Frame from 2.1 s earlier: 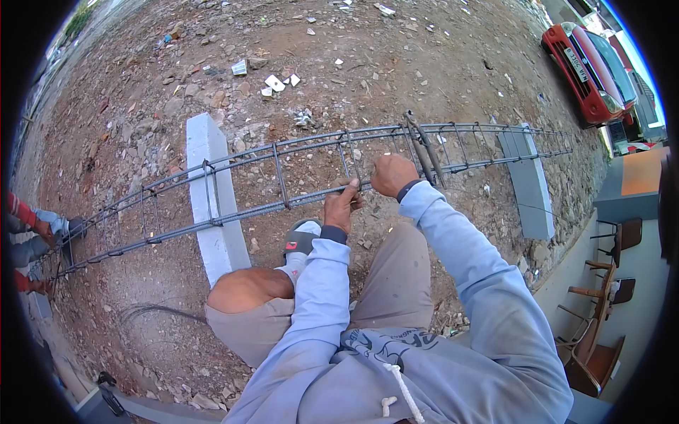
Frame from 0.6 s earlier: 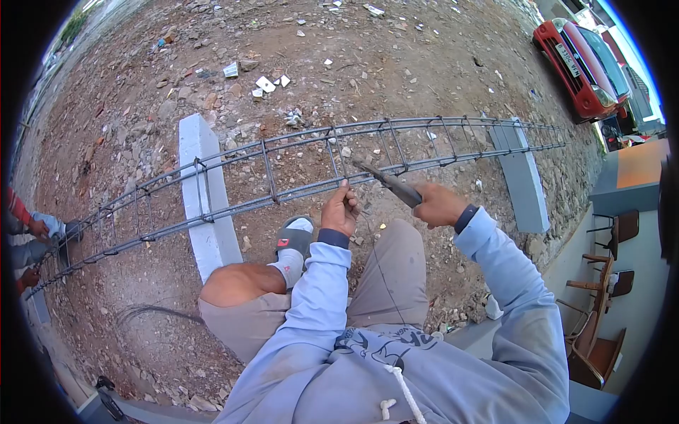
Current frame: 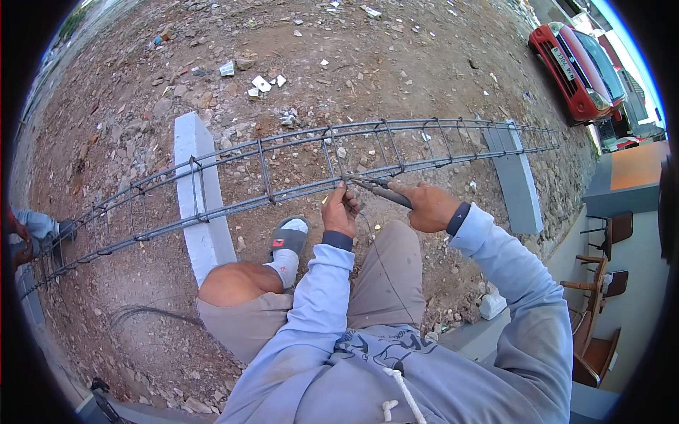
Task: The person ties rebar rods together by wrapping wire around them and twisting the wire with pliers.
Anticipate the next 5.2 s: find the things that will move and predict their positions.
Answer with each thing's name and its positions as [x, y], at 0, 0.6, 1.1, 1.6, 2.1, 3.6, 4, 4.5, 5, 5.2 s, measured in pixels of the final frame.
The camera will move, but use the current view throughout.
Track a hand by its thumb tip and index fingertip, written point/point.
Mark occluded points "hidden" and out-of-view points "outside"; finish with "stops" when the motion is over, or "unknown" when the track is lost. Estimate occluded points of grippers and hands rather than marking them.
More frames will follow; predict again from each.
metal pliers (tie-wire pincers): [382, 191] [371, 191] [384, 208] [386, 203] [387, 209] [378, 208] [379, 203] [377, 210] [383, 213] [384, 214]
left hand: [340, 184]/[345, 187] [339, 185]/[344, 187] [349, 174]/[368, 175] [364, 174]/[368, 180] [357, 173]/[372, 178] [350, 182]/[367, 181] [350, 184]/[371, 185] [357, 185]/[372, 188] [362, 181]/[372, 183] [361, 181]/[373, 190]
right hand: [414, 214]/[392, 182] [406, 215]/[393, 189] [394, 222]/[399, 236] [417, 227]/[422, 206] [403, 228]/[405, 241] [407, 232]/[403, 206] [408, 218]/[395, 194] [395, 238]/[391, 206] [395, 225]/[397, 241] [395, 236]/[402, 243]

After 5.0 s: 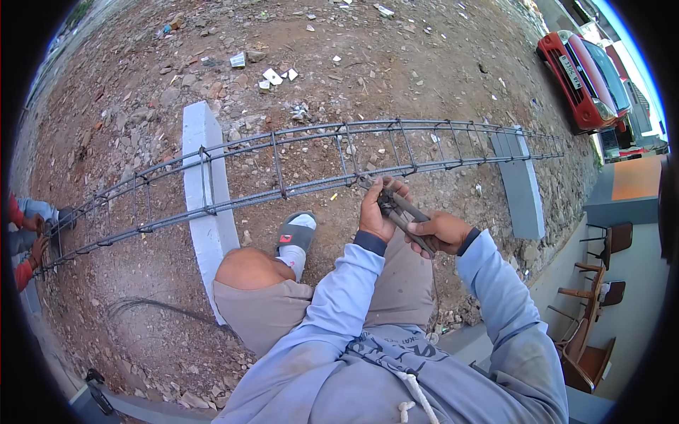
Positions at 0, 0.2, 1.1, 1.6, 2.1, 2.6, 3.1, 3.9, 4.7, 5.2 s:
metal pliers (tie-wire pincers): [398, 212] [398, 214] [391, 215] [397, 203] [399, 196] [398, 200] [401, 211] [403, 198] [400, 196] [398, 204]
right hand: [411, 225]/[411, 241] [408, 235]/[414, 243] [405, 236]/[405, 239] [421, 210]/[424, 215] [422, 222]/[437, 189] [425, 217]/[428, 206] [406, 234]/[416, 245] [430, 214]/[434, 203] [425, 224]/[437, 193] [418, 227]/[424, 219]

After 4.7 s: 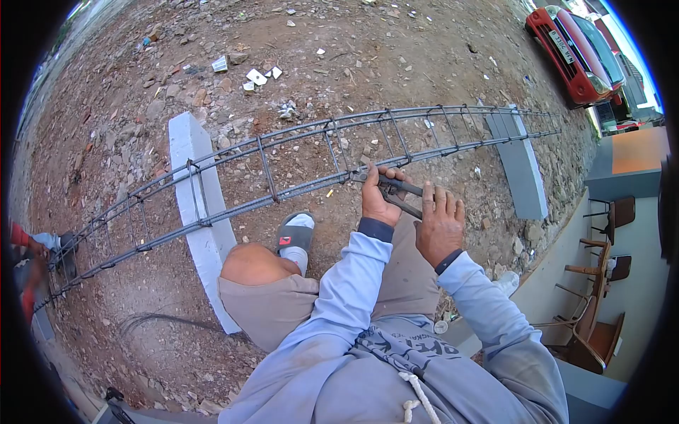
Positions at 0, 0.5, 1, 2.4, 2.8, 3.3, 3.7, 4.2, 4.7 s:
metal pliers (tie-wire pincers): [395, 191] [394, 198] [393, 200] [364, 230] [327, 208] [376, 133] [364, 140] stops
thin length of tie wire: hidden hidden hidden [360, 258] [372, 282] [361, 265] [314, 223] [289, 226] [276, 199]
left hand: [369, 164]/[383, 170] [370, 165]/[383, 178] [366, 166]/[376, 177] [341, 255]/[352, 229] [317, 256]/[326, 244] [322, 248]/[328, 246] [281, 222]/[286, 221] [267, 206]/[268, 202] [270, 173]/[263, 177]
right hand: [422, 217]/[432, 185] [417, 220]/[422, 211] [410, 228]/[426, 207] [382, 255]/[369, 250] [368, 254]/[353, 244] [379, 163]/[382, 149] [333, 209]/[339, 186] [306, 238]/[302, 235] [286, 207]/[282, 203]

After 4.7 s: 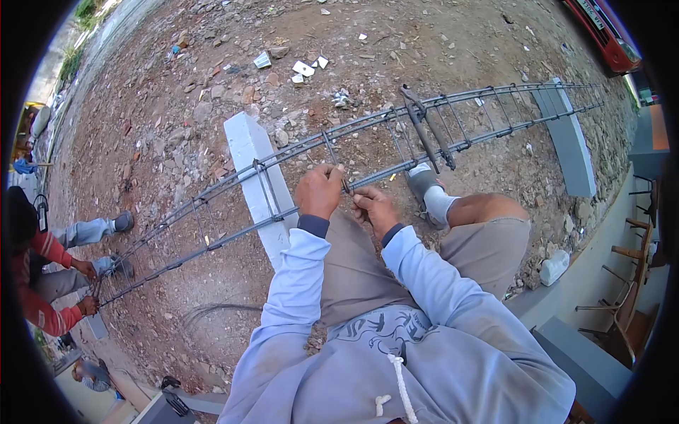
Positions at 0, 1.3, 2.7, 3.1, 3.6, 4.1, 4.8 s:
thin length of tie wire: [348, 191] [348, 195] [344, 190] [348, 193] [345, 192] [376, 195] [373, 198]
left hand: [341, 167]/[333, 171] [338, 201]/[342, 197] [329, 183]/[337, 185] [336, 182]/[340, 184] [340, 184]/[345, 189] [346, 190]/[361, 192] [349, 189]/[358, 195]
right hand: [357, 197]/[353, 194] [354, 189]/[355, 193] [350, 189]/[355, 196] [353, 193]/[358, 200] [345, 196]/[355, 192] [390, 210]/[396, 214] [426, 144]/[437, 128]

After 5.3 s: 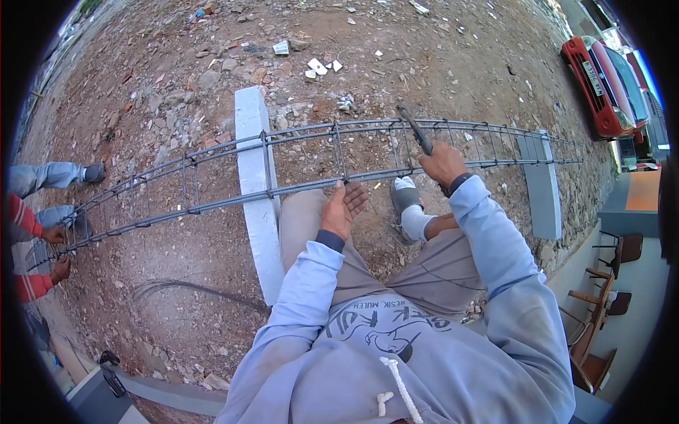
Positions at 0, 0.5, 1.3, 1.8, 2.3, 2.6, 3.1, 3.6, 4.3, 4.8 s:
metal pliers (tie-wire pincers): [418, 135] [392, 194] [383, 207] [384, 215] [386, 219] [385, 217] [385, 219] [382, 224] [382, 224] [392, 215]
left hand: [339, 182]/[357, 185] [333, 180]/[355, 185] [346, 184]/[365, 190] [365, 179]/[372, 191] [362, 183]/[373, 192] [364, 183]/[383, 184] [366, 182]/[377, 194] [360, 184]/[377, 187] [363, 185]/[374, 190] [365, 172]/[378, 191]
right hand: [427, 158]/[434, 157] [412, 203]/[404, 175] [390, 223]/[395, 215] [381, 237]/[401, 211] [392, 238]/[389, 251] [393, 245]/[408, 225] [398, 248]/[404, 232] [385, 244]/[392, 247] [386, 237]/[382, 246] [404, 242]/[417, 221]

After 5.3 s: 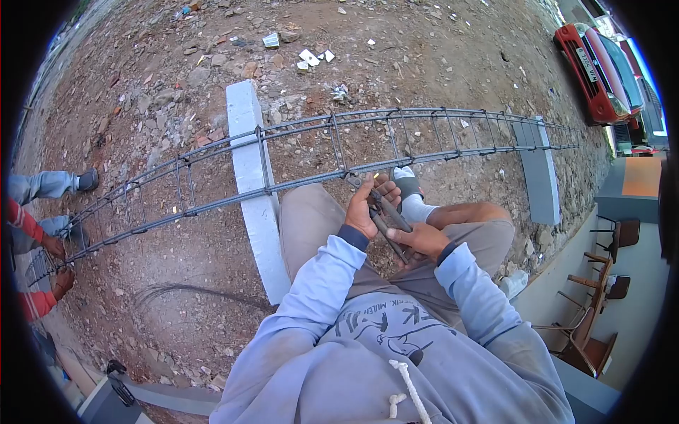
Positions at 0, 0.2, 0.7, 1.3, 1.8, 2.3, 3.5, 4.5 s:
metal pliers (tie-wire pincers): [386, 215] [389, 207] [383, 212] [392, 215] [378, 220] [379, 218] [367, 213] [349, 142]
thin length of tie wire: hidden hidden hidden hidden hidden hidden [352, 192] [322, 215]
left hand: [367, 176]/[383, 179] [366, 172]/[379, 180] [363, 179]/[374, 192] [370, 175]/[381, 191] [365, 181]/[374, 194] [370, 180]/[372, 196] [349, 187]/[357, 191] [312, 198]/[316, 202]
right hand: [392, 232]/[398, 239] [398, 239]/[418, 206] [387, 243]/[396, 247] [401, 242]/[411, 224] [377, 242]/[375, 259] [379, 245]/[381, 250] [371, 244]/[374, 233] [358, 169]/[364, 135]

